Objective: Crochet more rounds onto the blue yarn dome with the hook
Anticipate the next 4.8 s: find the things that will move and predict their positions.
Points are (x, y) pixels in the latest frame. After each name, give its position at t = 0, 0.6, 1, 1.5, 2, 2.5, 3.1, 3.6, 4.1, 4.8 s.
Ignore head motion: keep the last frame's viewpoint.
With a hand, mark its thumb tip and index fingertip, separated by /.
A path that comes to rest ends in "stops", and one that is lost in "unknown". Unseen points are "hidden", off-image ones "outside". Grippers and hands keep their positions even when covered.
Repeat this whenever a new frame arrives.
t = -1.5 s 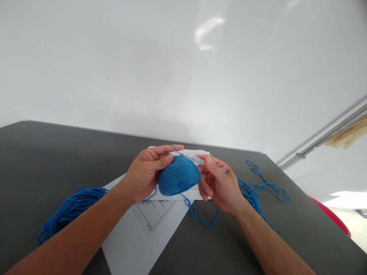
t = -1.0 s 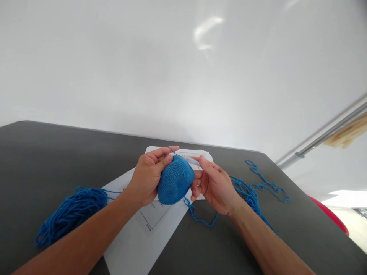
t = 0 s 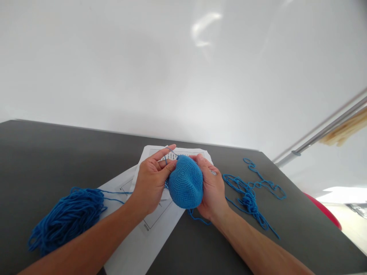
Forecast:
blue crocheted yarn dome: (186, 183) (190, 183) (201, 192) (199, 191) (199, 192) (202, 189) (189, 177) (190, 178) (179, 176) (176, 176)
crochet hook with pale grey handle: (194, 162) (193, 160) (196, 164) (200, 163) (201, 165) (206, 165) (209, 162) (211, 162) (200, 161) (198, 161)
left hand: (185, 159)/(175, 146) (190, 166)/(178, 147) (196, 173)/(197, 154) (207, 199)/(201, 156) (208, 205)/(210, 164) (204, 199)/(206, 165) (192, 178)/(186, 150) (191, 178)/(187, 154) (188, 164)/(185, 152) (185, 162)/(183, 154)
right hand: (198, 153)/(189, 159) (200, 150)/(192, 156) (206, 150)/(195, 153) (207, 152)/(201, 160) (205, 152)/(200, 162) (214, 150)/(205, 159) (214, 156)/(206, 159) (213, 152)/(206, 156) (203, 158)/(197, 156) (198, 158)/(192, 155)

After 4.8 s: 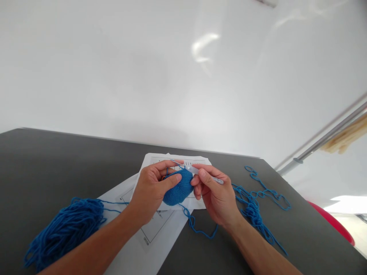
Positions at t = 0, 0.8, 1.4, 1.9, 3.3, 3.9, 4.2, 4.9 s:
crochet hook with pale grey handle: (199, 173) (199, 173) (199, 174) (200, 174) (215, 179) (212, 180) (208, 183) (194, 187)
left hand: (187, 174)/(184, 165) (187, 176)/(174, 152) (188, 178)/(175, 153) (188, 175)/(176, 153) (187, 177)/(174, 151) (183, 171)/(174, 150) (181, 169)/(174, 150) (181, 167)/(172, 152)
right hand: (199, 169)/(193, 166) (199, 171)/(193, 167) (200, 170)/(194, 168) (199, 173)/(194, 168) (209, 181)/(206, 176) (205, 181)/(199, 176) (200, 183)/(193, 178) (195, 187)/(185, 180)

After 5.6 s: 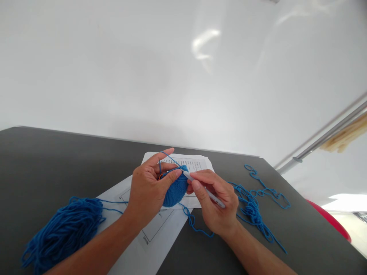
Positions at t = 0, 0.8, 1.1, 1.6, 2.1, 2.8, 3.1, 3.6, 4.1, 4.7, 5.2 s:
blue crocheted yarn dome: (175, 187) (169, 190) (167, 189) (165, 188) (164, 188) (165, 187) (165, 187) (164, 187) stops
crochet hook with pale grey handle: (200, 186) (185, 180) stops
left hand: (185, 168)/(173, 150) (183, 167)/(172, 144) (181, 167)/(170, 142) (181, 168)/(165, 141) (179, 169)/(164, 139) (178, 172)/(166, 138) (178, 173)/(166, 138) (177, 171)/(166, 137) (178, 167)/(164, 138) (174, 164)/(163, 138) (173, 165)/(163, 138)
right hand: (194, 183)/(189, 177) (188, 196)/(182, 181) (192, 192)/(185, 179) (191, 190)/(182, 180) (192, 189)/(182, 180) (190, 188)/(180, 179) (190, 188)/(181, 179) (190, 189)/(181, 179) (195, 188)/(182, 180) (196, 193)/(183, 182) (197, 193)/(183, 183)

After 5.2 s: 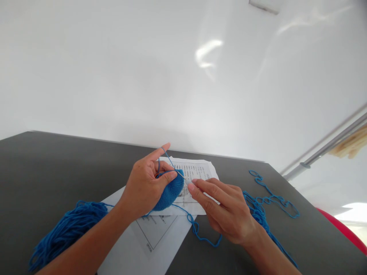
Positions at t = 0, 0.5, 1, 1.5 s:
left hand: (179, 171)/(169, 144) (179, 171)/(169, 144) (178, 171)/(170, 144) (177, 174)/(175, 148)

